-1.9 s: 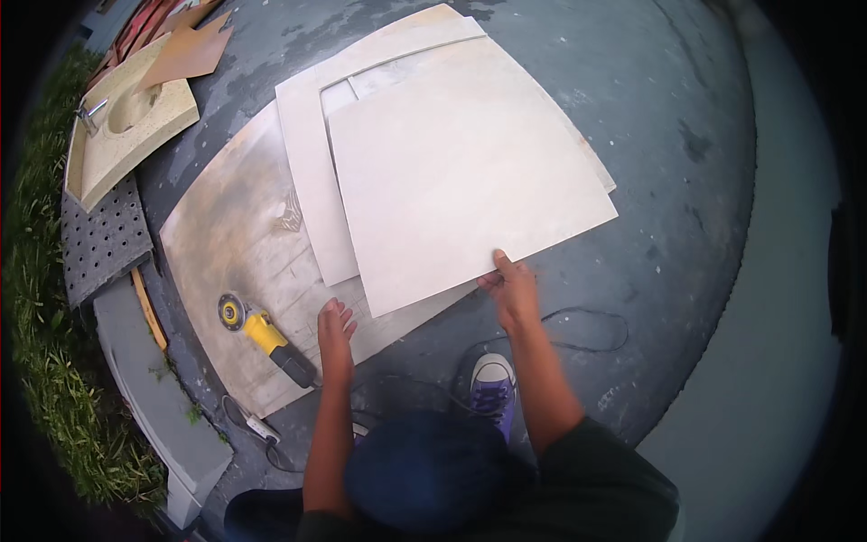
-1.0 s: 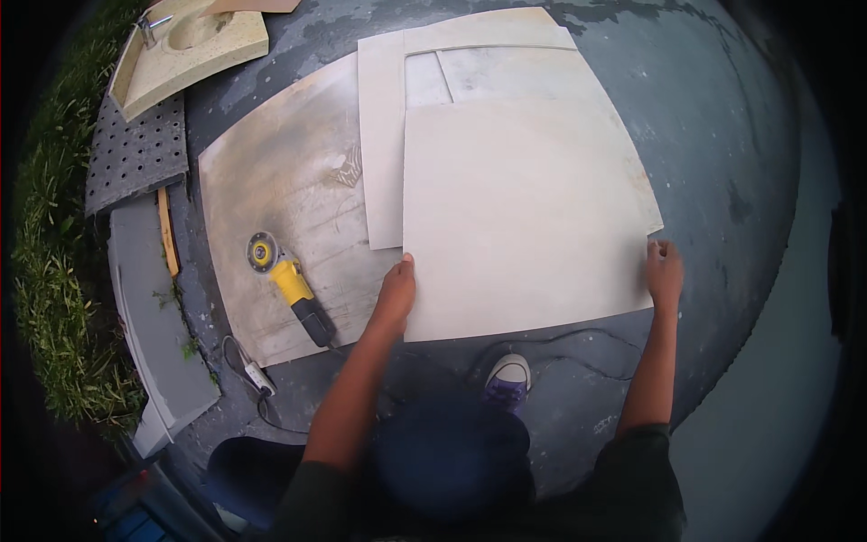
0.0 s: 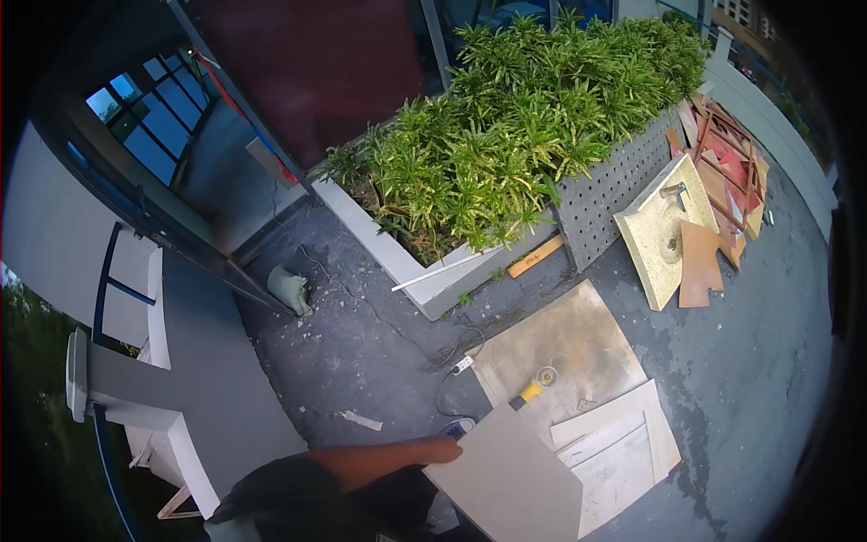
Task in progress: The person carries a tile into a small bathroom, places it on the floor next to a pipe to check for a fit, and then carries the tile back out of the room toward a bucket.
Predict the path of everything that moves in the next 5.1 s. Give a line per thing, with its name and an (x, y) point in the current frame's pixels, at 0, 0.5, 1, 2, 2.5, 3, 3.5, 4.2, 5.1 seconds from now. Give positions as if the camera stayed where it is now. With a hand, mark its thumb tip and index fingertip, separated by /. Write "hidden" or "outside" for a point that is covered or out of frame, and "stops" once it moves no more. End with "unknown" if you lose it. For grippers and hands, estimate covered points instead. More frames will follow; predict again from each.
large square beige tile: (511, 481) (406, 433) (284, 301) (214, 180) (187, 135) (200, 95) (234, 52) (306, 24) outside
left hand: (462, 450)/(450, 452) (305, 405)/(318, 412) (221, 302)/(231, 305) (175, 167)/(181, 168) (156, 133)/(160, 136) (170, 108)/(174, 109) (207, 79)/(213, 79) (281, 37)/(283, 42) outside
right hand: outside (518, 486)/(523, 496) (393, 306)/(412, 327) (274, 171)/(287, 181) (226, 132)/(230, 140) (230, 88)/(233, 93) (246, 49)/(248, 52) (315, 21)/(312, 25) outside

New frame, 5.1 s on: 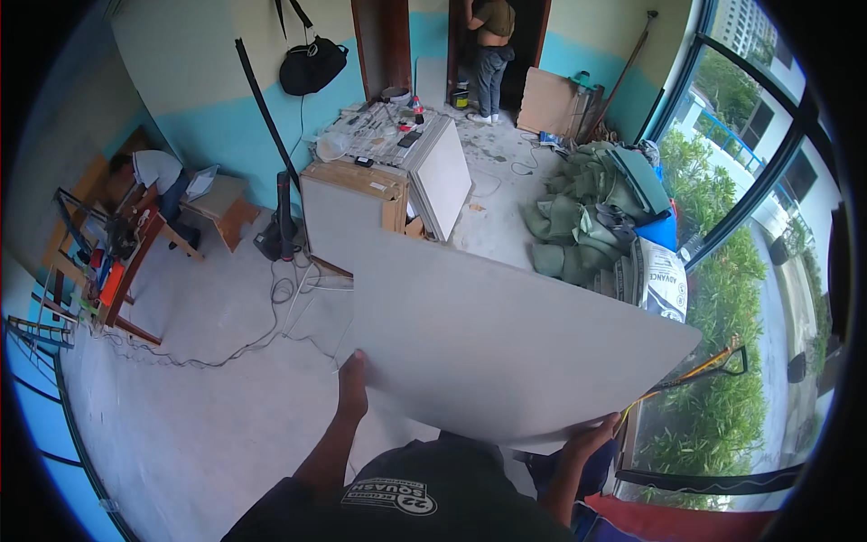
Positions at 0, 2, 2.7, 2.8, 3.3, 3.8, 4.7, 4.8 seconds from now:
large square beige tile: (499, 350) (491, 69) (425, 52) (419, 51) (406, 50) (381, 44) (340, 53) (334, 54)
left hand: (356, 357)/(366, 374) (455, 73)/(460, 82) (408, 63)/(406, 73) (403, 62)/(401, 71) (384, 54)/(384, 62) (351, 46)/(350, 51) (311, 64)/(309, 69) (306, 66)/(305, 71)
right hand: (618, 417)/(604, 401) (542, 69)/(539, 77) (457, 43)/(458, 49) (450, 42)/(451, 48) (438, 41)/(434, 47) (422, 38)/(415, 43) (369, 41)/(368, 45) (365, 41)/(363, 46)

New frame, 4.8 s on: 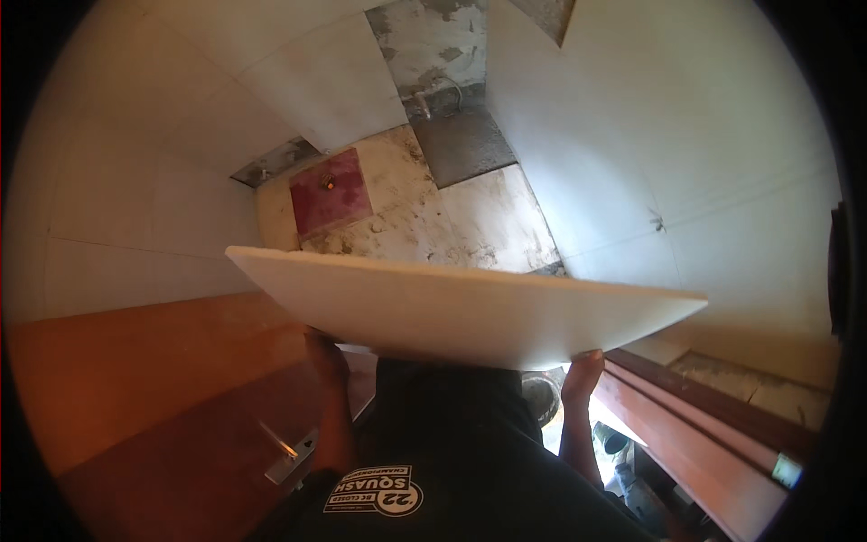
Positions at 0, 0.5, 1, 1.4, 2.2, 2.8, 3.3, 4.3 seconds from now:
large square beige tile: (458, 316) (427, 170) (405, 182) (399, 194) (403, 159) (444, 171) (455, 160) (459, 150)
left hand: (316, 329)/(320, 317) (309, 195)/(322, 198) (352, 153)/(348, 163) (350, 164)/(347, 174) (367, 125)/(362, 136) (395, 138)/(391, 145) (406, 130)/(405, 133) (408, 130)/(410, 131)
right hand: (598, 352)/(586, 337) (538, 201)/(530, 213) (489, 198)/(483, 215) (473, 220)/(471, 235) (455, 203)/(447, 213) (470, 202)/(465, 212) (475, 193)/(467, 197) (483, 185)/(477, 187)

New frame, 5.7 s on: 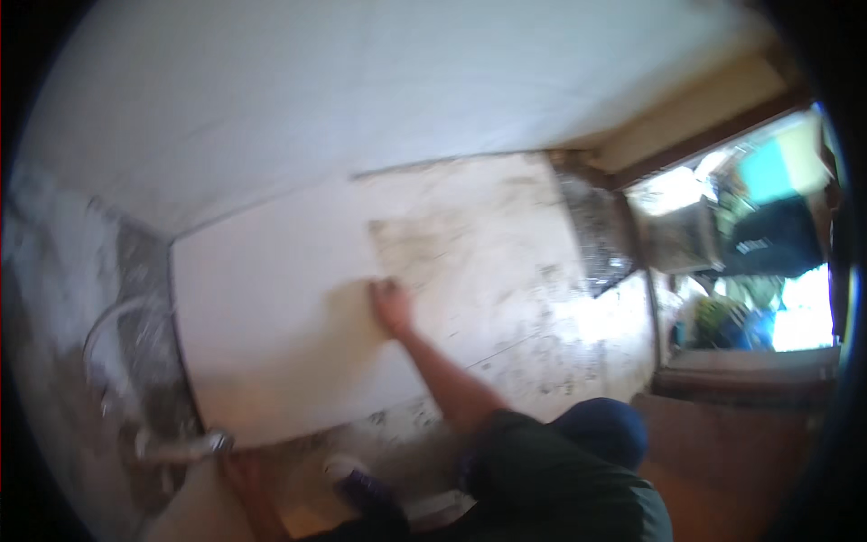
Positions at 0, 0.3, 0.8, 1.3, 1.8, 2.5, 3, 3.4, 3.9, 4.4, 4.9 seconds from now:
large square beige tile: (282, 314) (279, 308) (276, 315) (275, 320) (289, 322) (297, 320) (286, 325) (302, 319) (301, 313) stops
braided metal water hose: (111, 314) (111, 314) (111, 314) (111, 314) (111, 314) (111, 314) (111, 314) (111, 314) (111, 314) (102, 314) (127, 322)
left hand: (230, 443)/(226, 435) (235, 415)/(224, 409) (223, 441)/(221, 431) (221, 449)/(226, 438) (229, 448)/(232, 437) (238, 447)/(245, 443) (235, 449)/(248, 450) (216, 380)/(209, 376) (189, 302)/(163, 306) (168, 304)/(163, 307) (241, 335)/(227, 326)
right hand: (363, 280)/(376, 283) (363, 283)/(372, 286) (379, 290)/(390, 280) (381, 287)/(384, 304) (391, 292)/(393, 304) (398, 292)/(408, 301) (393, 289)/(401, 303) (404, 285)/(411, 300) stops

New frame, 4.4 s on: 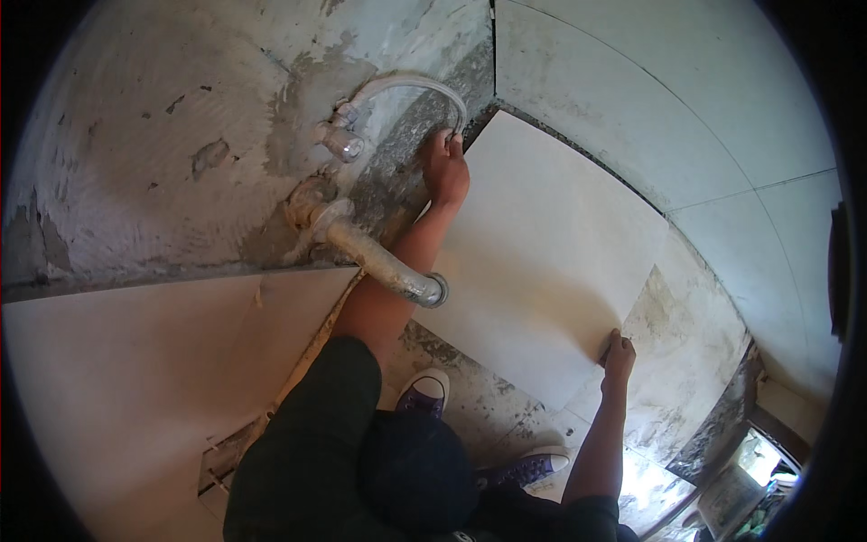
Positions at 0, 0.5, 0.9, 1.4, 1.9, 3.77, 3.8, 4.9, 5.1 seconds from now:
braided metal water hose: (413, 80) (474, 119) (491, 153) (417, 208) (390, 203) (336, 154) stops
left hand: (462, 137)/(451, 134) (521, 235)/(510, 213) (521, 314)/(528, 277) (322, 295)/(324, 276) (283, 274)/(277, 255) (352, 290)/(340, 280) (364, 297)/(355, 290) (414, 317)/(426, 315) (416, 314)/(426, 309)

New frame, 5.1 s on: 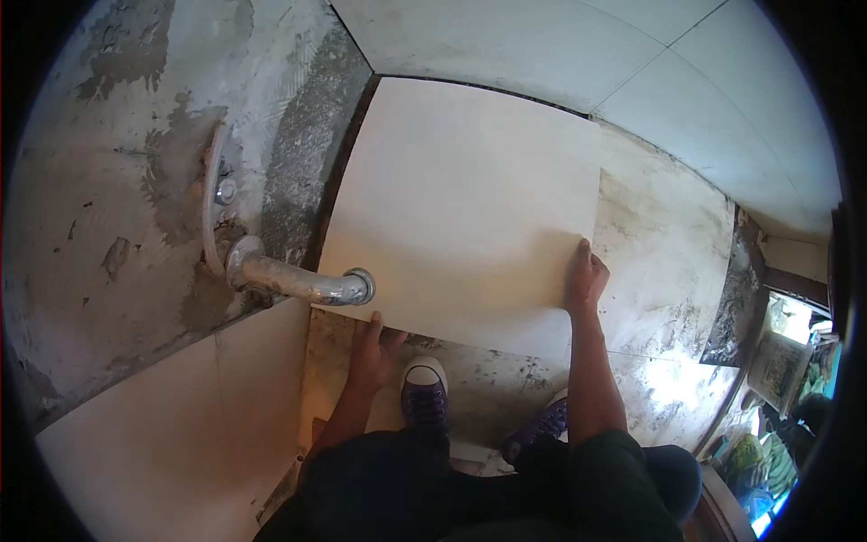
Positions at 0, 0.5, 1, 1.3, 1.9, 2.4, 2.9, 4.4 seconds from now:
left hand: (376, 314)/(386, 305) (362, 307)/(373, 299) (360, 303)/(365, 299) (360, 300)/(365, 294) (354, 296)/(366, 305) (353, 289)/(363, 304) (351, 287)/(360, 301) (365, 291)/(377, 307)
right hand: (586, 242)/(571, 262) (574, 231)/(559, 253) (570, 230)/(560, 257) (570, 229)/(558, 254) (567, 233)/(568, 247) (560, 276)/(560, 293) (554, 277)/(556, 291) (563, 270)/(565, 288)

